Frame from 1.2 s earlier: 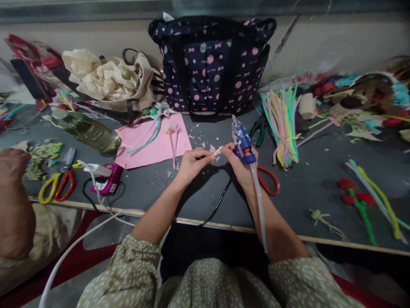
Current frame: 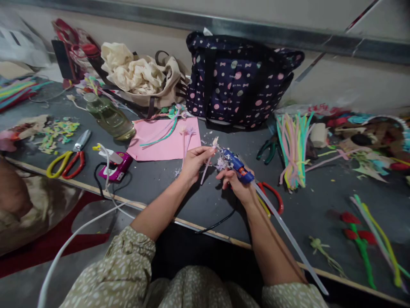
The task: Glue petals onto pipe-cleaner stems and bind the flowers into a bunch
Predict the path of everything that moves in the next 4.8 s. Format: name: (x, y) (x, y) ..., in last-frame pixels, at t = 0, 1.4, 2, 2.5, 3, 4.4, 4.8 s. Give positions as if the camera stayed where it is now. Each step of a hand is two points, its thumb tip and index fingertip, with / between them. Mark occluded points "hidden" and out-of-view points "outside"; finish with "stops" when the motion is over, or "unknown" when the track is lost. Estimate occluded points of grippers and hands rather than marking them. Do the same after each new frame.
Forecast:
blue hot glue gun: (236, 164) (235, 166) (234, 165) (243, 156) hidden (248, 157) (247, 158)
pink pipe-cleaner stem with cream flower: (208, 162) (208, 162) (206, 160) (195, 158) (193, 157) (206, 160) (209, 163)
left hand: (215, 150)/(215, 151) (215, 150)/(215, 150) (214, 148)/(214, 150) (200, 140)/(200, 141) (196, 139)/(197, 141) (222, 158)/(220, 157) (225, 161)/(221, 162)
right hand: (226, 170)/(224, 172) (221, 171)/(224, 177) (221, 169)/(225, 173) (231, 161)/(234, 163) unknown

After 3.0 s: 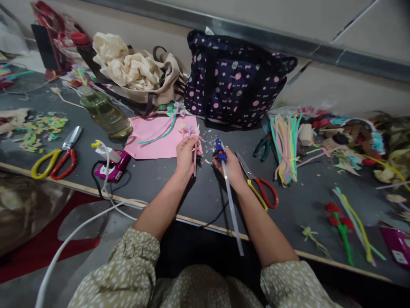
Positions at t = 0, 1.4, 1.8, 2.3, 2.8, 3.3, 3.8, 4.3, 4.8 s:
blue hot glue gun: hidden (248, 154) (248, 154) (247, 152) (259, 153) (260, 152) (254, 153) (251, 153) (262, 154)
pink pipe-cleaner stem with cream flower: (195, 154) (208, 157) (212, 160) (212, 162) (212, 164) (218, 162) (219, 163) (220, 163) (217, 157)
left hand: (199, 136)/(200, 138) (224, 155)/(222, 154) (228, 158)/(222, 159) (226, 161)/(220, 162) (228, 154)/(224, 156) (227, 158)/(224, 165) (228, 161)/(225, 168) (227, 162)/(224, 168) (227, 155)/(224, 155)

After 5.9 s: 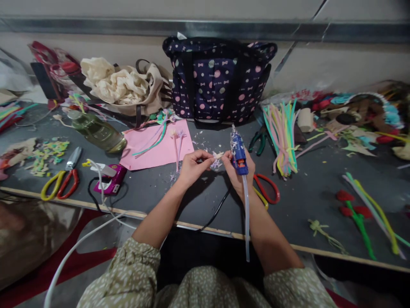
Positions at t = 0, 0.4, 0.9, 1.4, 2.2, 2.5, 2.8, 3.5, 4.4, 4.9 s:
blue hot glue gun: (238, 152) (241, 154) (236, 154) (230, 155) (219, 163) (219, 164) (221, 164) (220, 164) (223, 162) (215, 170)
pink pipe-cleaner stem with cream flower: (208, 160) (206, 158) (207, 160) (200, 158) (197, 153) (197, 153) (197, 153) (197, 154) (189, 158) (179, 152)
left hand: (216, 159)/(214, 160) (213, 157)/(212, 158) (214, 159)/(213, 161) (206, 150)/(204, 154) (201, 147)/(200, 149) (202, 148)/(201, 150) (202, 148)/(201, 150) (202, 147)/(201, 150) (193, 142)/(192, 146) (180, 139)/(180, 143)
right hand: (223, 157)/(228, 157) (225, 156)/(230, 156) (221, 158)/(225, 157) (219, 163)/(222, 161) (211, 171)/(211, 169) (210, 171)/(212, 168) (208, 173)/(213, 170) (207, 174)/(211, 169) (217, 172)/(220, 167) (220, 181)/(221, 173)

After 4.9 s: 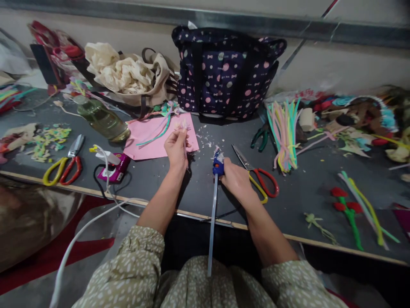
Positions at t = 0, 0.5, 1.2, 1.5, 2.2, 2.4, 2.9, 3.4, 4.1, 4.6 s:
blue hot glue gun: (218, 163) (238, 149) (242, 145) (241, 147) (250, 146) (248, 146) (244, 148) (246, 148) (231, 158) (229, 159)
pink pipe-cleaner stem with cream flower: (185, 143) (191, 148) (208, 161) (209, 160) (207, 162) (209, 161) (212, 159) (213, 157) (203, 153) (202, 154)
left hand: (186, 129)/(186, 133) (196, 133)/(195, 136) (218, 151)/(217, 151) (218, 150)/(217, 151) (220, 152)/(217, 153) (221, 154)/(219, 156) (222, 155)/(220, 158) (223, 154)/(220, 156) (209, 140)/(208, 143) (209, 140)/(208, 144)
right hand: (223, 173)/(224, 166) (224, 157)/(231, 156) (227, 150)/(232, 150) (226, 150)/(232, 150) (232, 150)/(239, 151) (232, 151)/(237, 152) (230, 152)/(234, 152) (230, 152)/(235, 150) (218, 164)/(218, 164) (217, 165)/(218, 166)

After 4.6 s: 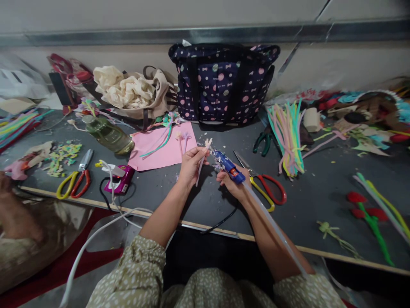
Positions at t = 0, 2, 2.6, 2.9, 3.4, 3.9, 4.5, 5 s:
blue hot glue gun: (229, 167) (227, 167) (240, 151) (232, 144) (232, 143) (236, 145) (242, 148) (241, 149)
pink pipe-cleaner stem with cream flower: (202, 163) (203, 158) (194, 160) (193, 160) (194, 160) (194, 160) (205, 167) (206, 167)
left hand: (208, 150)/(208, 152) (208, 148)/(206, 153) (196, 143)/(196, 145) (193, 143)/(195, 145) (194, 144)/(196, 146) (197, 144)/(198, 147) (215, 154)/(213, 156) (215, 155)/(213, 156)
right hand: (217, 174)/(219, 174) (214, 174)/(222, 177) (230, 158)/(233, 159) (227, 153)/(229, 151) (223, 152)/(226, 150) unknown

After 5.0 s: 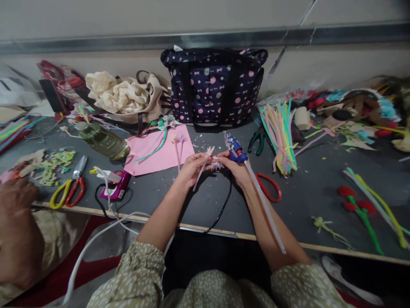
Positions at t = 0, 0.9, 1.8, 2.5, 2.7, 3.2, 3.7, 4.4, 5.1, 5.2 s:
blue hot glue gun: (235, 150) (233, 151) (241, 150) (237, 150) (236, 150) (235, 151) (233, 151) (234, 154) (223, 162) (223, 162)
left hand: (211, 156)/(209, 158) (212, 157)/(210, 158) (210, 156)/(208, 158) (215, 161)/(212, 164) (215, 162)/(213, 165) (217, 164)/(215, 166) (218, 164)/(215, 167) (206, 153)/(206, 154) (202, 151)/(201, 153) (202, 151)/(201, 154)
right hand: (220, 157)/(222, 157) (220, 158)/(221, 157) (224, 154)/(227, 155) (222, 157)/(226, 158) (222, 157)/(226, 158) (223, 158)/(226, 158) (222, 159)/(225, 157) (221, 157)/(221, 160) (211, 169)/(214, 172) (210, 169)/(214, 172)

